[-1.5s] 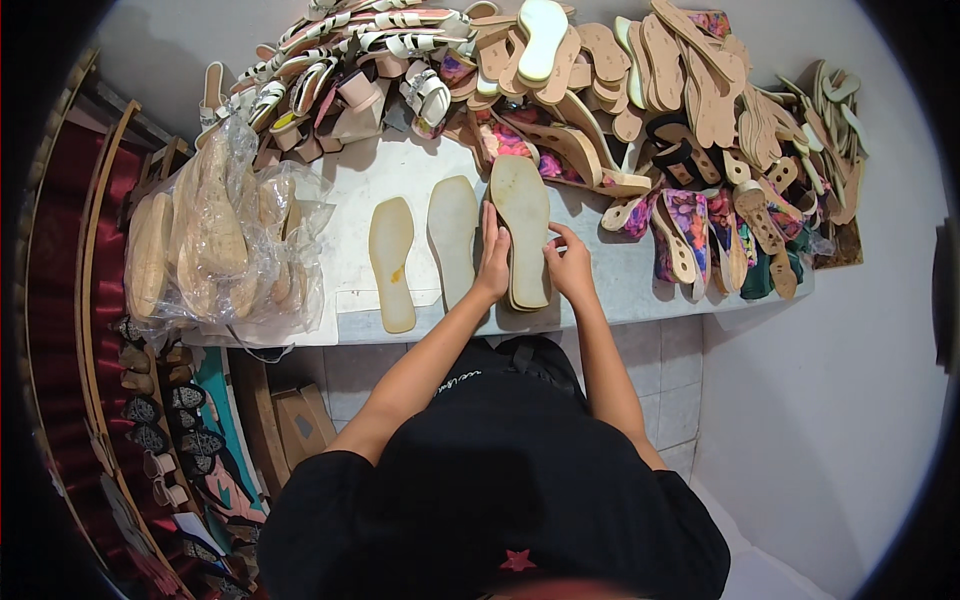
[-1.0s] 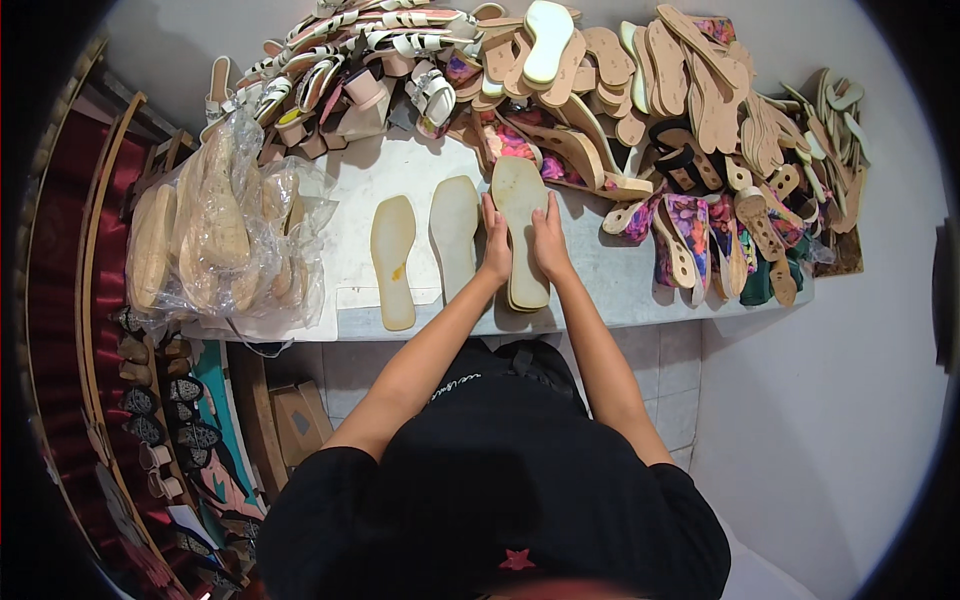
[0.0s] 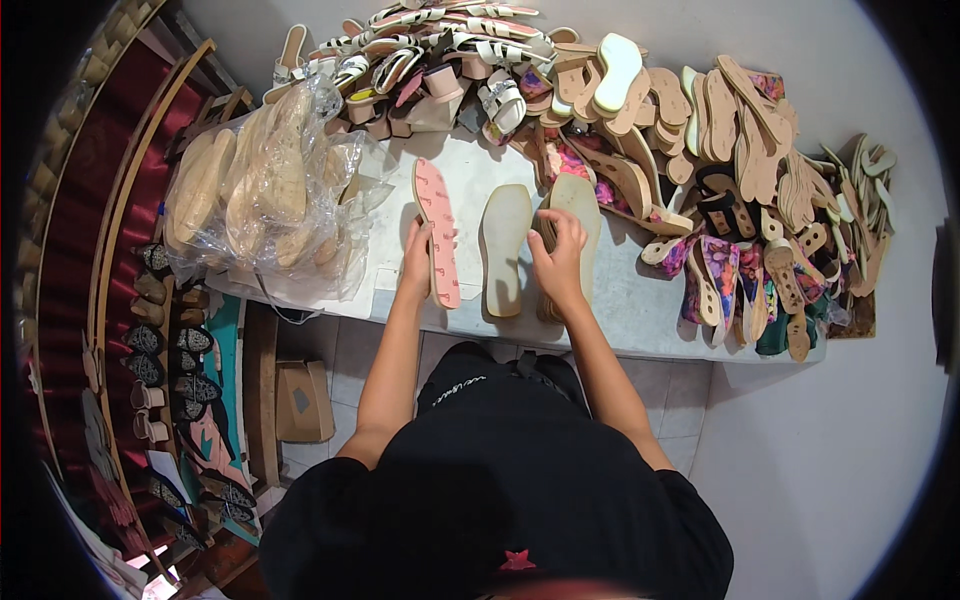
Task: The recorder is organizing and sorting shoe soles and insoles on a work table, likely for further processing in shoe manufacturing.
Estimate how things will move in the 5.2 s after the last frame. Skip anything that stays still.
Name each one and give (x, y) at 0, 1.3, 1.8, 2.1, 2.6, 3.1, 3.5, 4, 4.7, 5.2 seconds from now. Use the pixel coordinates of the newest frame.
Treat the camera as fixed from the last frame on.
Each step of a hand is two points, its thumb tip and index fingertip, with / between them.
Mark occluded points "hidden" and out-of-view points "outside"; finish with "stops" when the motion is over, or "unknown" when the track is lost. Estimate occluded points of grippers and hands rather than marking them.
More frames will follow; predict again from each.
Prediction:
beige insole with orange stain: (437, 234) (504, 241) (504, 244) (504, 246) (501, 241) (524, 248) (524, 248) (524, 248) hidden hidden
olive-beige insole with pink printed back: hidden hidden hidden hidden hidden (887, 202) (887, 202) (887, 202) (887, 202) (883, 170)
left hand: (431, 227)/(432, 212) (492, 247)/(491, 226) (474, 243)/(483, 228) (482, 244)/(483, 229) (478, 231)/(470, 220) (625, 199)/(607, 173) (757, 262)/(752, 243) (812, 246)/(813, 240) (863, 231)/(861, 219) (865, 192)/(856, 169)
right hand: (529, 236)/(541, 214) (487, 314)/(518, 261) (487, 310)/(517, 273) (487, 311)/(516, 274) (487, 305)/(517, 263) (652, 301)/(661, 277) (768, 313)/(773, 301) (822, 289)/(824, 282) (877, 206)/(867, 201) (863, 197)/(868, 189)

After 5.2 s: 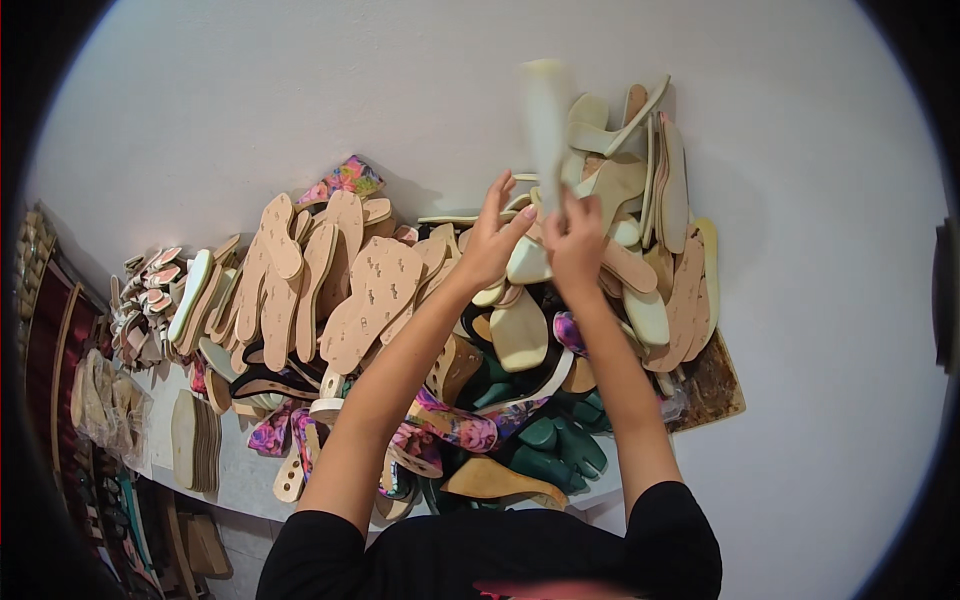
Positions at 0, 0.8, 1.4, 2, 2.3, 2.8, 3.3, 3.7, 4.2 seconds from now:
olive-beige insole with pink printed back: (546, 132) (337, 253) (450, 232) (446, 243) (423, 240) (390, 255) (293, 250) (273, 278) (278, 367)
pale cream insole with pink printed back: hidden (598, 185) (603, 184) (612, 181) (561, 135) (456, 208) (453, 233) (470, 285) (372, 346)
left hand: (527, 208)/(508, 179) (370, 264)/(346, 239) (472, 254)/(468, 232) (461, 260)/(467, 265) (446, 261)/(455, 255) (431, 264)/(434, 253) (332, 270)/(325, 257) (295, 282)/(301, 288) (301, 373)/(314, 365)
right hand: (557, 214)/(564, 191) (579, 215)/(613, 201) (550, 250)/(559, 234) (555, 179)/(573, 162) (575, 152)/(578, 144) (493, 248)/(488, 237) (483, 278)/(485, 263) (483, 332)/(489, 279) (418, 388)/(391, 374)

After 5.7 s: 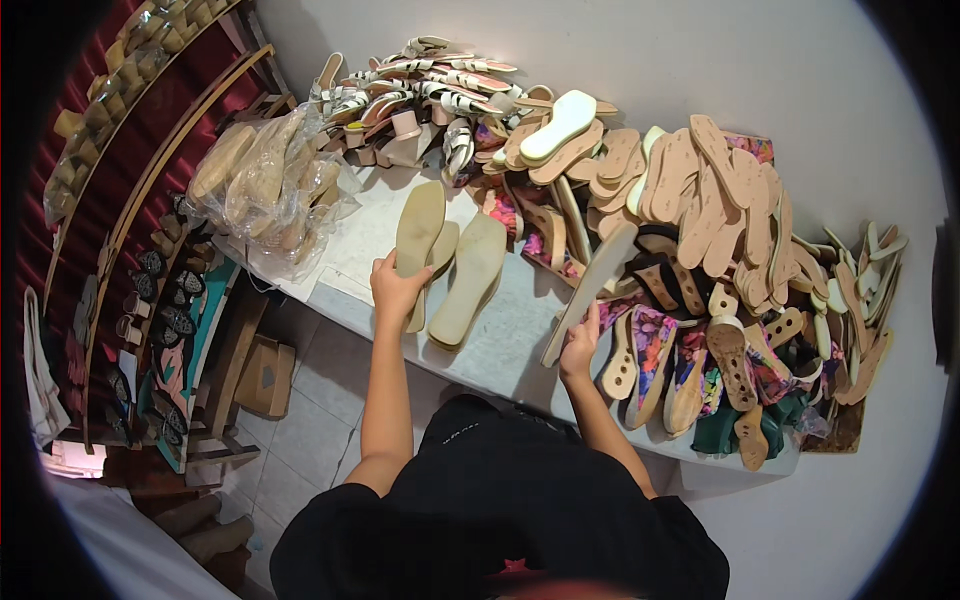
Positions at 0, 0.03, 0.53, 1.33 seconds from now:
olive-beige insole with pink printed back: (417, 240) (415, 244) (430, 266) (429, 268)
pale cream insole with pink printed back: (590, 292) (584, 290) (528, 292) (516, 302)
left hand: (432, 270)/(405, 250) (430, 272)/(404, 252) (436, 289)/(417, 264) (434, 289)/(413, 264)
right hand: (571, 326)/(581, 295) (567, 323)/(576, 294) (509, 304)/(514, 299) (501, 311)/(510, 301)

